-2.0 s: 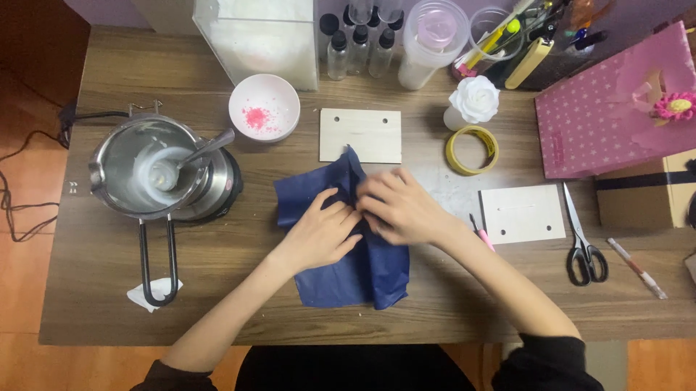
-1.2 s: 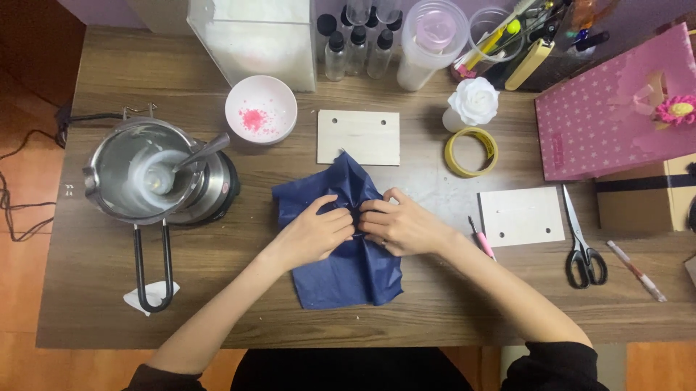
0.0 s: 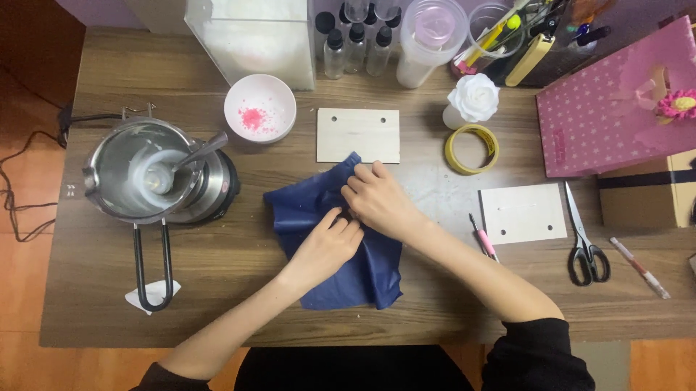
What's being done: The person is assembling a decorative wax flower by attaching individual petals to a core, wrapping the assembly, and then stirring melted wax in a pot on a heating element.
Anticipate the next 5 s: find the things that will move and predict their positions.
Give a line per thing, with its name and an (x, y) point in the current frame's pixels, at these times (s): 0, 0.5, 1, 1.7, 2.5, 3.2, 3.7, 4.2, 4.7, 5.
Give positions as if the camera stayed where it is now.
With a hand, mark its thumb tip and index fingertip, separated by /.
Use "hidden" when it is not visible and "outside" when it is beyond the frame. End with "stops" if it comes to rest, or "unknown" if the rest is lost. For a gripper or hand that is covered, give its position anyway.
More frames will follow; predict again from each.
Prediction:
dark blue wrapping sheet: (339, 230) (340, 229) (339, 230) (325, 229) (326, 226) (331, 225) (328, 231) stops
left hand: (351, 236)/(354, 235) (354, 232)/(356, 230) (350, 229)/(351, 228) (333, 226)/(344, 222) (341, 226)/(341, 221) (341, 236)/(343, 222) (342, 202)/(341, 191) (336, 204)/(339, 194) (332, 208)/(337, 193) (332, 208)/(339, 188)
right hand: (353, 205)/(355, 196) (358, 196)/(354, 195) (354, 207)/(354, 190) (355, 220)/(353, 221) (355, 215)/(354, 218) (355, 216)/(353, 219) (357, 221)/(354, 225) stops

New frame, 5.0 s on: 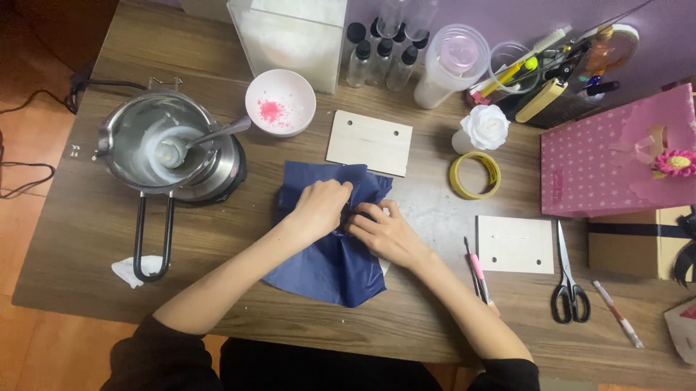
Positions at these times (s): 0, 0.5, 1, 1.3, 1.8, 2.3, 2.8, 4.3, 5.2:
left hand: (333, 208)/(343, 189) (332, 216)/(345, 194) (333, 214)/(350, 197) (336, 214)/(349, 198) (335, 212)/(348, 202) (336, 211)/(347, 194) (316, 239)/(333, 231) (329, 235)/(335, 232) (228, 223)/(223, 222)
right hand: (354, 226)/(352, 228) (348, 228)/(346, 230) (353, 224)/(350, 224) (351, 225)/(350, 227) (350, 230)/(350, 228) (352, 230)/(346, 224) (357, 227)/(355, 225) (355, 228)/(353, 229) (268, 218)/(294, 210)

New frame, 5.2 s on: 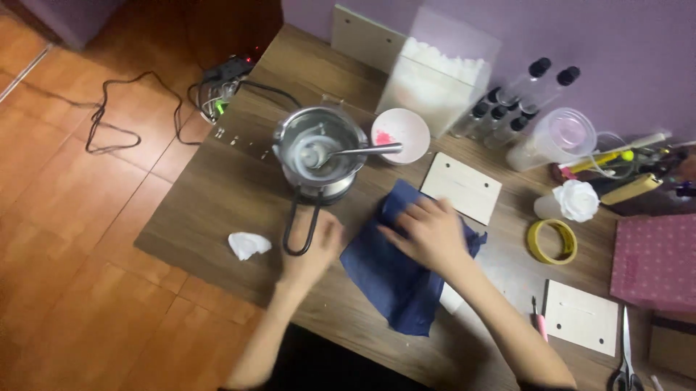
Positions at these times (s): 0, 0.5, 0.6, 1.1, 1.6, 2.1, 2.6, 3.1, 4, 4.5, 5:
metal spoon: (357, 151) (357, 151) (357, 151) (357, 151) (357, 151) (349, 149) (345, 129) (340, 130) (343, 135) (344, 145) (345, 136)
left hand: (340, 224)/(335, 223) (318, 212)/(279, 182) (319, 210)/(279, 183) (321, 211)/(278, 179) (321, 210)/(280, 179) (325, 208)/(281, 177) (324, 207)/(283, 174) (322, 208)/(280, 174) (281, 208)/(307, 208) (303, 210)/(340, 210) (303, 209)/(343, 212)
right hand: (380, 229)/(403, 228) (343, 208)/(356, 200) (352, 195)/(358, 199) (331, 213)/(360, 205) (371, 189)/(386, 188) (370, 144)/(367, 135) (365, 146)/(356, 142) (360, 145)/(353, 141) (361, 153)/(356, 147) (363, 159)/(356, 154) (362, 145)/(354, 142)

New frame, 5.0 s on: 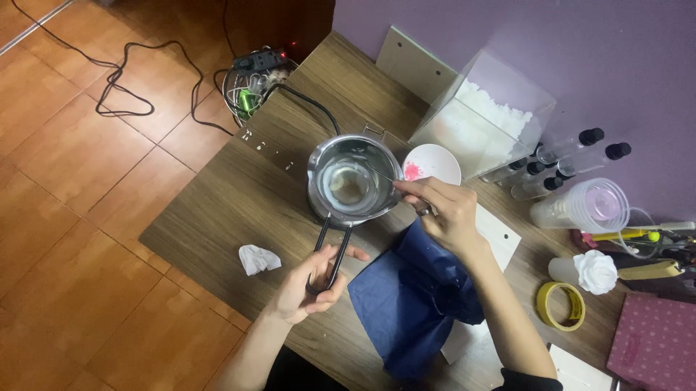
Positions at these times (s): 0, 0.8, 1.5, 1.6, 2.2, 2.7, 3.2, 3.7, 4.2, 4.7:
metal spoon: (387, 181) (391, 185) (378, 181) (374, 181) (386, 188) (372, 179) (392, 179) (388, 173) (379, 173) (378, 176)
left hand: (327, 246)/(366, 254) (314, 239)/(366, 244) (314, 241)/(364, 253) (314, 240)/(364, 252) (306, 234)/(357, 246) (308, 236)/(357, 254) (288, 236)/(311, 221) (285, 225)/(305, 215) (281, 222)/(303, 214) (278, 214)/(300, 210)
right hand: (405, 196)/(395, 189) (414, 198)/(402, 191) (400, 192)/(388, 187) (397, 193)/(384, 187) (400, 195)/(393, 191) (388, 186)/(380, 186) (408, 187)/(401, 185) (403, 178)/(395, 178) (397, 175)/(389, 173) (393, 178)/(385, 179)

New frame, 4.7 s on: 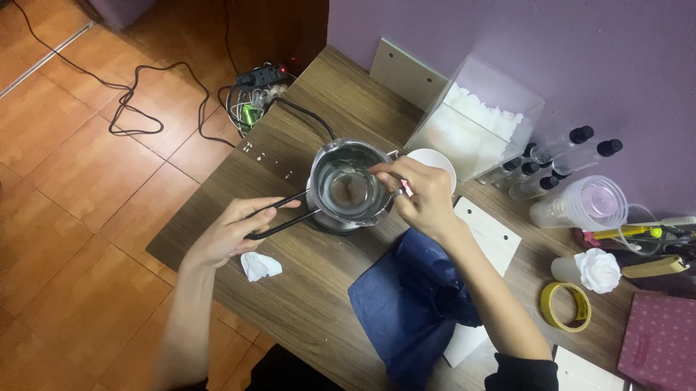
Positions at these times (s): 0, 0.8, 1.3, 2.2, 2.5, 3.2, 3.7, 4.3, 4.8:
metal spoon: (365, 172) (356, 189) (378, 174) (366, 174) (358, 182) (367, 183) (371, 181) (369, 179) (359, 189)
left hand: (272, 210)/(294, 207) (272, 200)/(295, 200) (288, 224)/(280, 170) (284, 185)/(270, 197) (276, 181)/(269, 194) (273, 180)/(268, 193) stops
right hand: (377, 171)/(370, 172) (364, 200)/(359, 198) (386, 181)/(379, 179) (373, 171)/(368, 175) (366, 179)/(360, 183) (378, 183)/(372, 185) (387, 181)/(379, 183) (385, 181)/(379, 182) (368, 193)/(362, 193)

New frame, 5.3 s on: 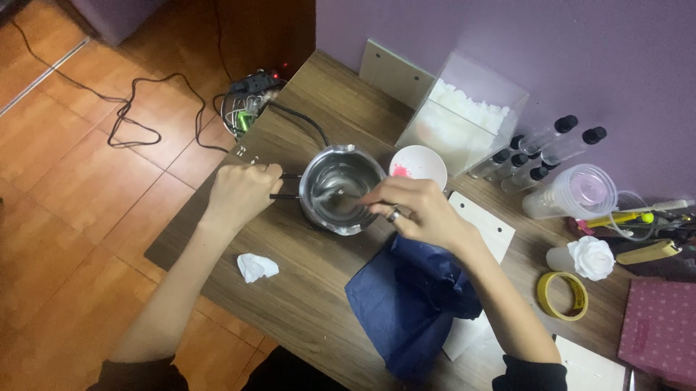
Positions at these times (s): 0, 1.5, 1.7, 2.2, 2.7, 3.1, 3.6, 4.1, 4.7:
metal spoon: (353, 197) (349, 188) (357, 188) (351, 199) (348, 201) (348, 187) (339, 177) (346, 171) (340, 171)
left hand: (272, 173)/(264, 189) (270, 169)/(265, 180) (272, 169)/(265, 180) (273, 166)/(265, 176) (280, 153)/(271, 158) (289, 156)/(278, 150) stops
right hand: (365, 207)/(360, 207) (355, 200)/(349, 200) (363, 197)/(358, 199) (359, 206)/(357, 207) (353, 214)/(352, 216) (354, 197)/(351, 196) (341, 173)/(341, 176) (348, 164)/(348, 166) (342, 159)/(343, 167)

